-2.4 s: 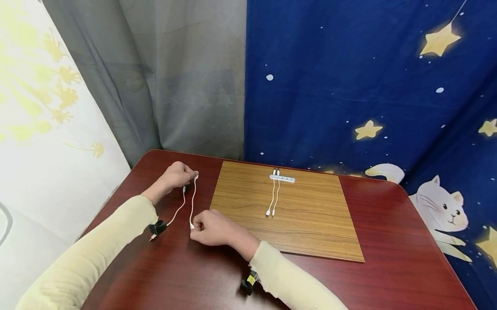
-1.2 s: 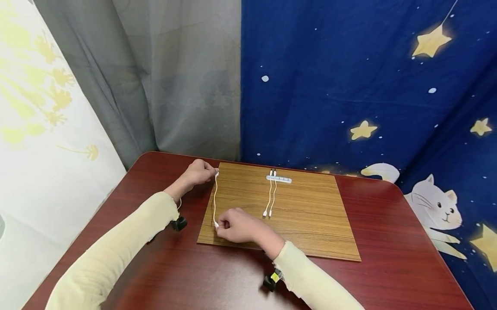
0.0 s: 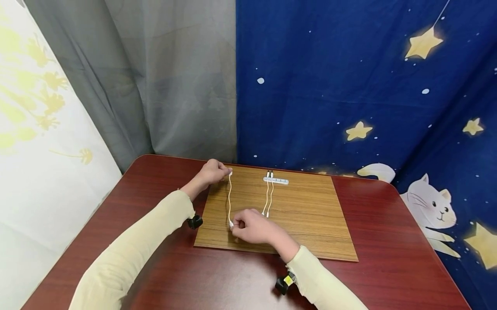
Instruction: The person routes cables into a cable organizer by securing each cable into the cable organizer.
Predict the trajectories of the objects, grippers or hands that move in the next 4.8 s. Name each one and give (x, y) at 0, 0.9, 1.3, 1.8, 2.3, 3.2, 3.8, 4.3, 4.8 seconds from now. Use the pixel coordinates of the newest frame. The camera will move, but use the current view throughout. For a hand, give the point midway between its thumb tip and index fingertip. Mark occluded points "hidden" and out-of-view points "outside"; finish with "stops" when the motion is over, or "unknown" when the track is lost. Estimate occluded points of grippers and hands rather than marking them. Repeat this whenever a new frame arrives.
white USB cable: (229, 199) (236, 198) (240, 197) (243, 195) (245, 195) (246, 195) (253, 195) (256, 194) (260, 193)
left hand: (221, 173) (231, 173) (236, 172) (239, 170) (242, 169) (242, 170) (249, 169) (252, 168) (255, 167)
right hand: (232, 232) (241, 230) (243, 230) (245, 229) (245, 228) (248, 228) (254, 226) (258, 226) (262, 226)

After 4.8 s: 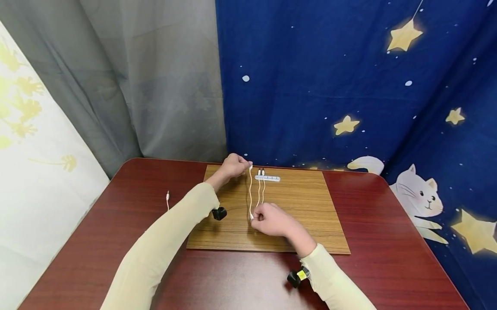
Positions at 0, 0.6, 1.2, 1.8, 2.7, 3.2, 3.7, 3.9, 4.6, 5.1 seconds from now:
white USB cable: (251, 192) (256, 191) (259, 190) (262, 190) (266, 191) stops
left hand: (246, 166) (251, 165) (254, 165) (259, 168) (263, 168) (264, 168) (265, 169) (265, 170) (263, 171) (259, 165)
right hand: (253, 224) (257, 223) (259, 222) (260, 221) (266, 216) (265, 216) (265, 216) (265, 217) (264, 219) (260, 213)

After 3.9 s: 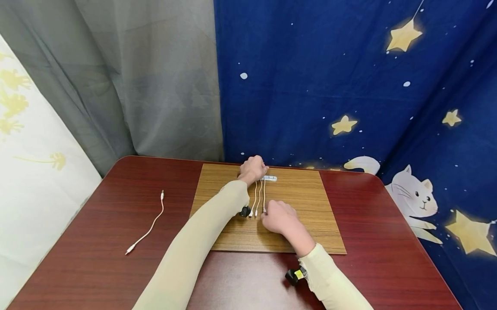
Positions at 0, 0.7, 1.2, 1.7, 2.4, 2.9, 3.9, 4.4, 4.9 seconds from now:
left hand: (262, 169) (260, 170) (256, 164) (244, 165) (239, 164) (233, 169) (217, 172) (206, 174) (192, 177)
right hand: (261, 217) (260, 219) (257, 213) (253, 211) (248, 211) (242, 211) (225, 214) (217, 217) (210, 220)

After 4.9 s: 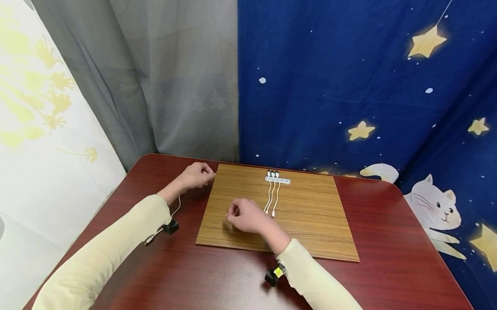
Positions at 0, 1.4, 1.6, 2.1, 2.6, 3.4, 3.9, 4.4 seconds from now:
left hand: (209, 176) (182, 177) (180, 178) (176, 185) (176, 189) (176, 191) stops
right hand: (224, 217) (192, 230) (186, 232) (168, 238) (154, 243) (146, 244) (150, 246) (155, 247)

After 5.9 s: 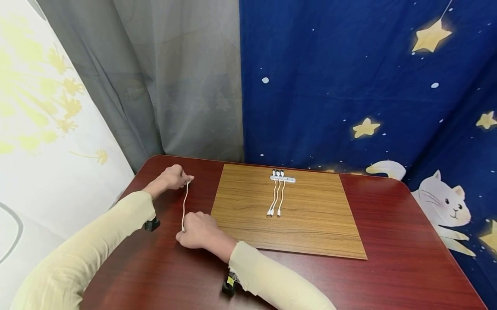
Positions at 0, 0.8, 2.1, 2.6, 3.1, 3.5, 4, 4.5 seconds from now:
white USB cable: (184, 206) (193, 200) (211, 194) (218, 194) (228, 197) (234, 196) (241, 197) (249, 196)
left hand: (183, 183) (193, 177) (210, 170) (218, 170) (229, 172) (235, 172) (243, 172) (250, 171)
right hand: (181, 238) (191, 230) (209, 224) (216, 225) (225, 227) (232, 227) (240, 228) (245, 227)

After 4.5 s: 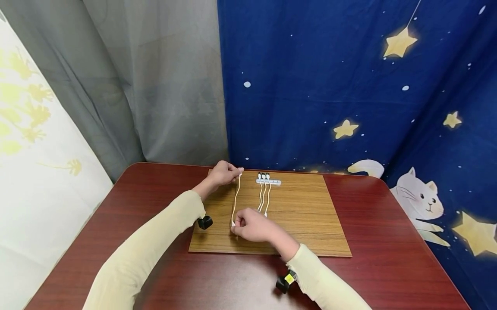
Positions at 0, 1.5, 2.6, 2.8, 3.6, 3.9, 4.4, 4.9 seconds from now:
white USB cable: (235, 200) (250, 193) (257, 192) (258, 191) (263, 191) (265, 191) (267, 192) (269, 193)
left hand: (236, 175) (245, 168) (256, 168) (257, 168) (261, 168) (262, 168) (262, 169) (265, 172)
right hand: (231, 231) (248, 224) (255, 221) (256, 221) (260, 219) (262, 219) (266, 218) (269, 218)

